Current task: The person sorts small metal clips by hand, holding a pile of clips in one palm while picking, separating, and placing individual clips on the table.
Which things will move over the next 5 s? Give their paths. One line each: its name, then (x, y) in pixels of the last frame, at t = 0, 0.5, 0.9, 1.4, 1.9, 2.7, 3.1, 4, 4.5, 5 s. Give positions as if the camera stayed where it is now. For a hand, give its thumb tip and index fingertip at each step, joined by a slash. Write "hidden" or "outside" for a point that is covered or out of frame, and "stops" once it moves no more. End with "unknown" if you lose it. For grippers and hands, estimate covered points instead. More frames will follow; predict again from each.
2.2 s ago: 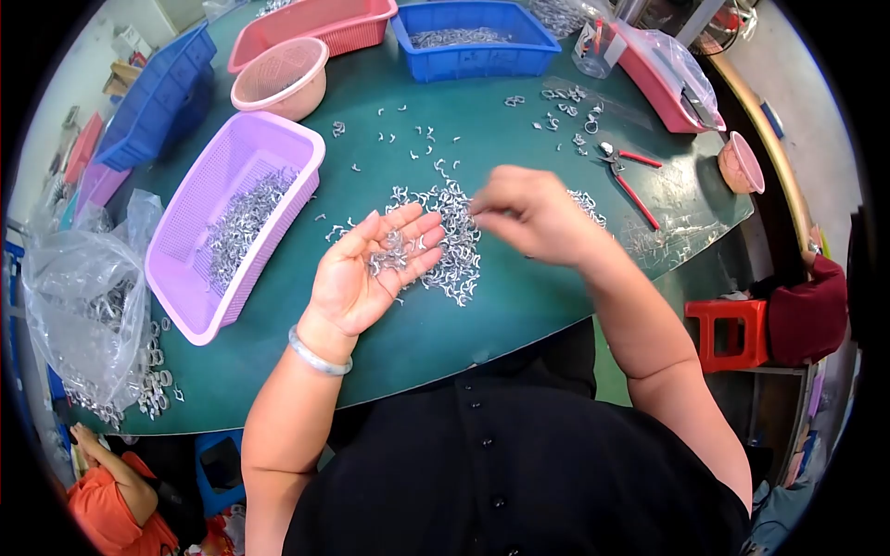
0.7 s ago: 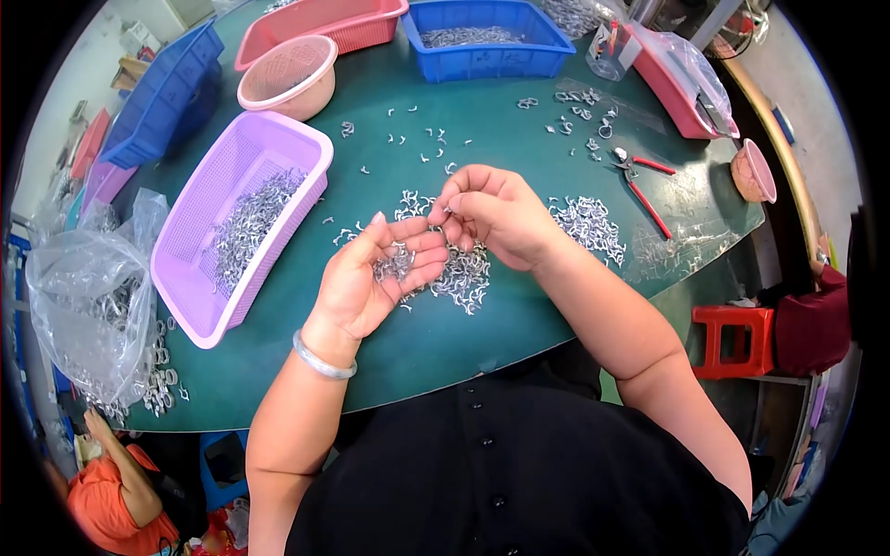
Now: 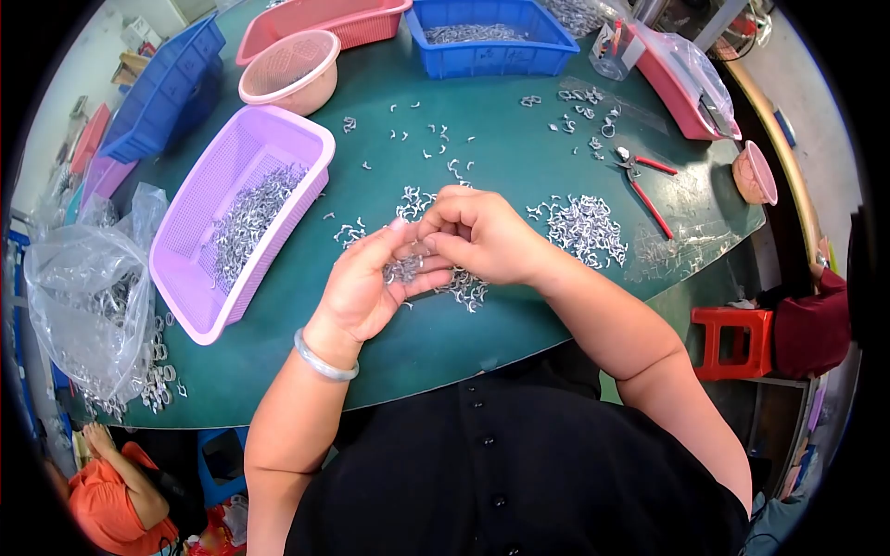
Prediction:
left hand: (399, 218)/(427, 233) (406, 228)/(419, 237) (406, 229)/(421, 231) (413, 232)/(426, 240) (412, 235)/(422, 247) (399, 222)/(417, 225) (398, 221)/(423, 222) (361, 210)/(411, 205) stops
right hand: (431, 242)/(430, 239) (431, 235)/(426, 232) (432, 231)/(426, 227) (435, 229)/(431, 225) (435, 232)/(420, 225) (439, 218)/(436, 223) (430, 227)/(435, 234) (426, 249)/(422, 239) stops

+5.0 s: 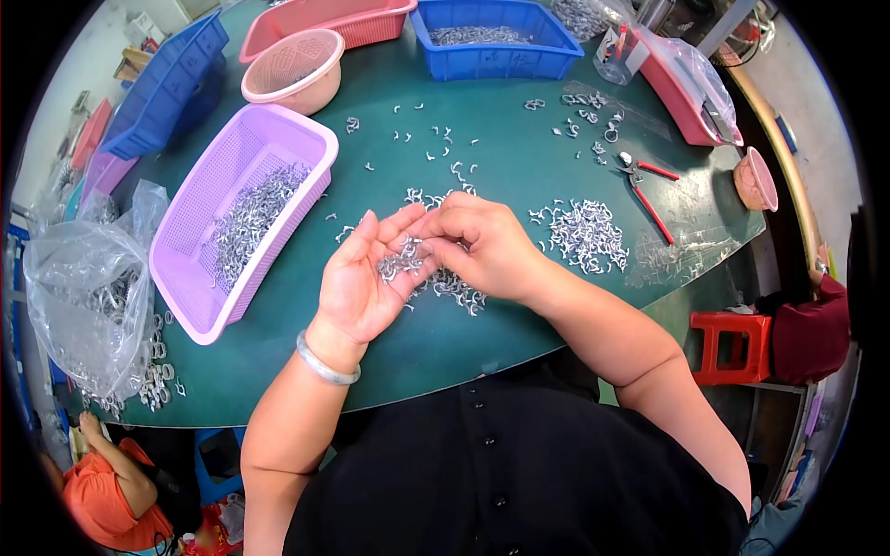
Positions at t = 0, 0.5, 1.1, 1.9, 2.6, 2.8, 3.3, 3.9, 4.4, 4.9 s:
handful of small metal clips: (400, 260) (396, 257) (407, 266) (407, 277) (404, 272) (407, 272) (405, 273) (411, 280) (439, 300) (457, 312)
left hand: (365, 213)/(421, 208) (363, 210)/(420, 203) (374, 214)/(433, 217) (413, 234)/(426, 248) (384, 211)/(442, 222) (379, 215)/(438, 224) (391, 217)/(438, 229) (419, 239)/(434, 238) (446, 253)/(468, 261) (465, 267)/(477, 264)
right hand: (430, 247)/(424, 238) (435, 242)/(432, 233) (434, 242)/(418, 235) (440, 236)/(433, 227) (460, 215)/(449, 209) (438, 249)/(422, 247) (438, 244)/(430, 243) (438, 239)/(424, 231) (479, 247)/(471, 243) (483, 265)/(462, 260)

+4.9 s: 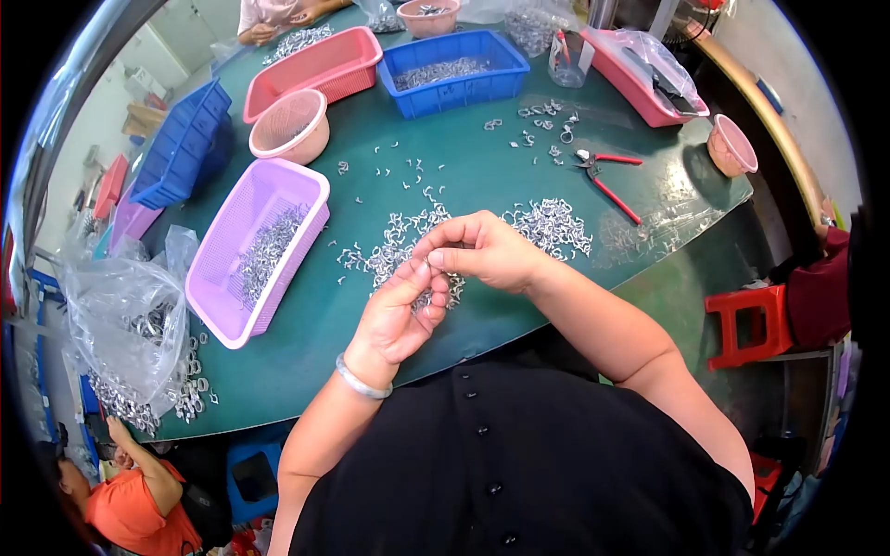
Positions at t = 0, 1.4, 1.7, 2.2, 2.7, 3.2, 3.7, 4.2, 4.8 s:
left hand: (422, 263)/(434, 261) (418, 256)/(422, 260) (419, 258)/(423, 262) (406, 266)/(424, 266) (371, 262)/(417, 251) (373, 262)/(418, 253) (381, 263)/(422, 256) (415, 279)/(427, 281) (415, 280)/(423, 279)
right hand: (433, 258)/(418, 257) (439, 260)/(433, 253) (438, 261)/(430, 254) (436, 261)/(428, 253) (439, 269)/(430, 264) (432, 292)/(428, 284) (432, 284)/(427, 281) stops

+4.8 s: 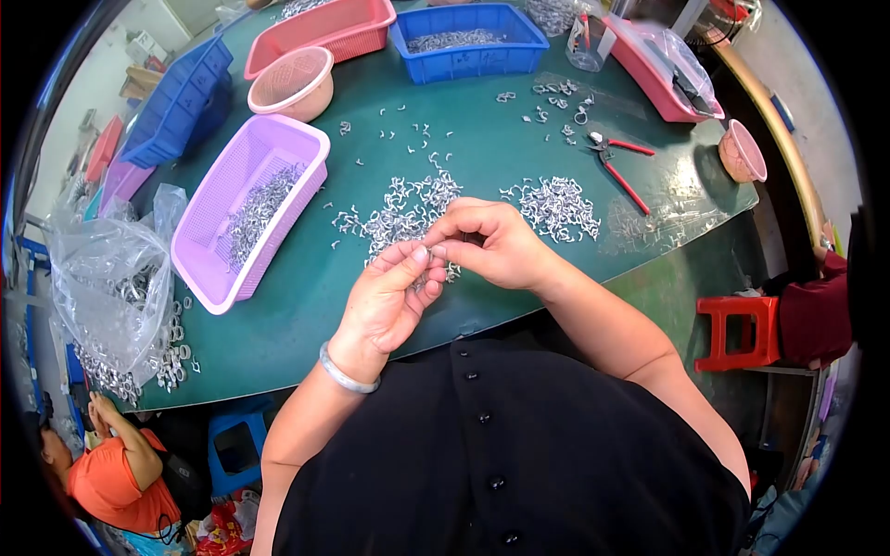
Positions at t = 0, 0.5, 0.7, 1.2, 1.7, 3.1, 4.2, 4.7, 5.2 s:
handful of small metal clips: (419, 282) (420, 287) (416, 288) (417, 289) (417, 287) hidden (402, 270) stops
left hand: (418, 248)/(427, 248) (422, 252)/(429, 248) (421, 253)/(428, 247) (424, 253)/(436, 248) (429, 251)/(435, 247) (421, 243)/(426, 240) (379, 228)/(417, 225) (366, 225)/(411, 216) (369, 229)/(412, 218)
right hand: (440, 251)/(429, 243) (439, 249)/(431, 246) (439, 244)/(431, 242) (444, 231)/(434, 230) (443, 241)/(441, 239) (440, 235)/(435, 237) (463, 204)/(461, 209) (427, 266)/(417, 257) (433, 243)/(430, 245)

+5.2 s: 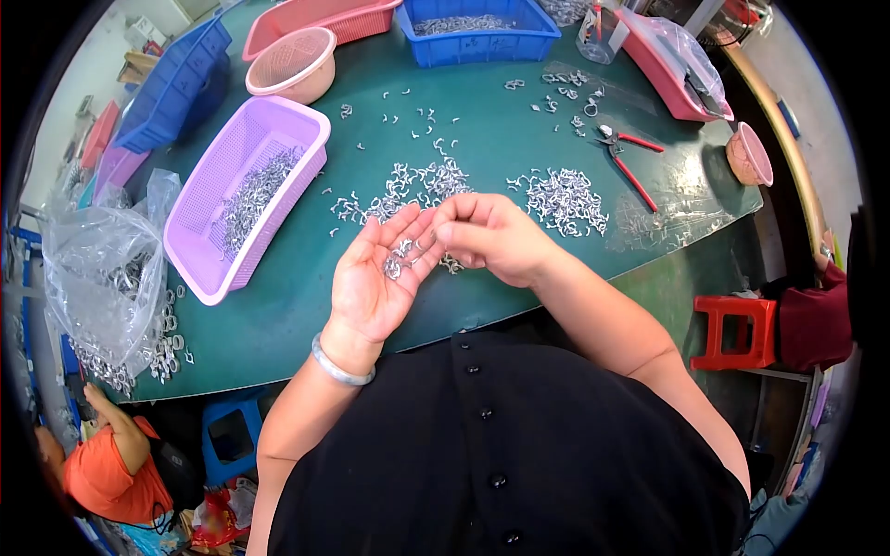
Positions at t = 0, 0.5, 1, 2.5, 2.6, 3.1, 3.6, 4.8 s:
left hand: (370, 218)/(417, 207) (375, 216)/(421, 211) (385, 219)/(426, 220) (386, 224)/(431, 230) (383, 221)/(431, 222) (372, 220)/(421, 212) (365, 218)/(417, 207) (360, 215)/(412, 201)
right hand: (439, 234)/(436, 236) (432, 245)/(423, 239) (436, 228)/(430, 232) (457, 203)/(450, 204) (459, 215)/(448, 211) (426, 271)/(424, 262) (423, 265)/(424, 256) (459, 222)/(449, 221)

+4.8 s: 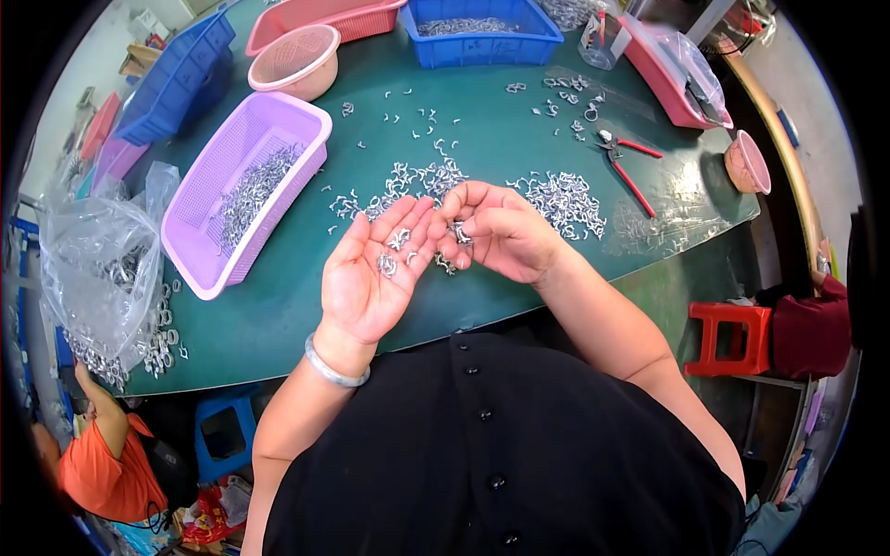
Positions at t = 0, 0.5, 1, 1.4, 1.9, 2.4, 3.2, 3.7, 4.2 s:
handful of small metal clips: (394, 254) (402, 259) (397, 270) (404, 273) (404, 275) (402, 269) (397, 271) stops
left hand: (360, 213)/(412, 200) (371, 215)/(421, 203) (393, 227)/(421, 227) (410, 234)/(425, 241) (395, 227)/(431, 236) (378, 223)/(424, 221) (375, 222)/(424, 219) stops
right hand: (458, 221)/(449, 220) (431, 235)/(418, 236) (432, 229)/(428, 235) (433, 228)/(428, 231) (445, 217)/(439, 217) (432, 258)/(423, 247) (444, 236)/(440, 241) (444, 243)/(437, 241) (428, 262)/(426, 262)

